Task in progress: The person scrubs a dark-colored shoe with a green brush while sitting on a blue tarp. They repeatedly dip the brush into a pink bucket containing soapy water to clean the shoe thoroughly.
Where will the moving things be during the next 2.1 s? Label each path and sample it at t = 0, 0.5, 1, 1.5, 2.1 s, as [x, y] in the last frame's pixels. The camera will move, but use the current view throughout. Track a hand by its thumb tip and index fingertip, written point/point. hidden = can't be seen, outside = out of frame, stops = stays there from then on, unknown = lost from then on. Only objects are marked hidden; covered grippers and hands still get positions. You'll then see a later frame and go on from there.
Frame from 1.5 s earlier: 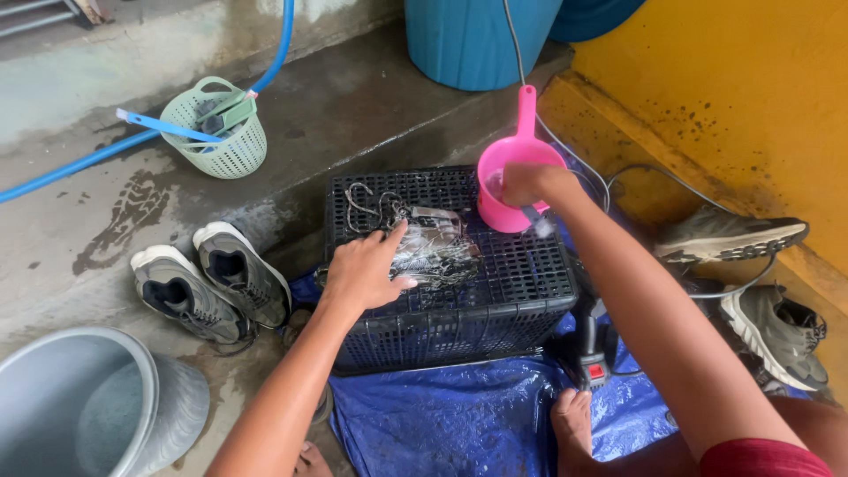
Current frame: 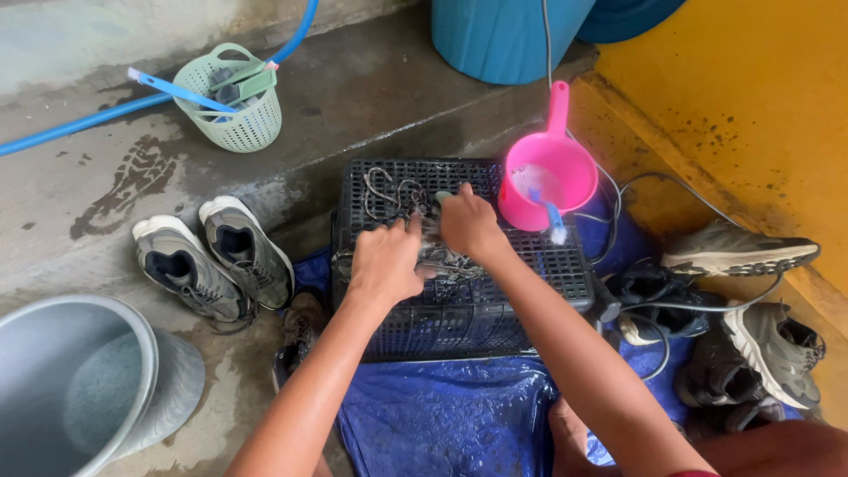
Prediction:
green scrub brush: [445, 199] [432, 200] [416, 203] [421, 213] [411, 209]
left hand: [426, 277]/[414, 217] [428, 278]/[413, 219] [420, 274]/[412, 225] [425, 280]/[404, 223] [426, 278]/[408, 233]
right hand: [451, 221]/[453, 206] [440, 221]/[442, 217] [419, 222]/[427, 220] [441, 239]/[433, 223] [426, 223]/[424, 224]

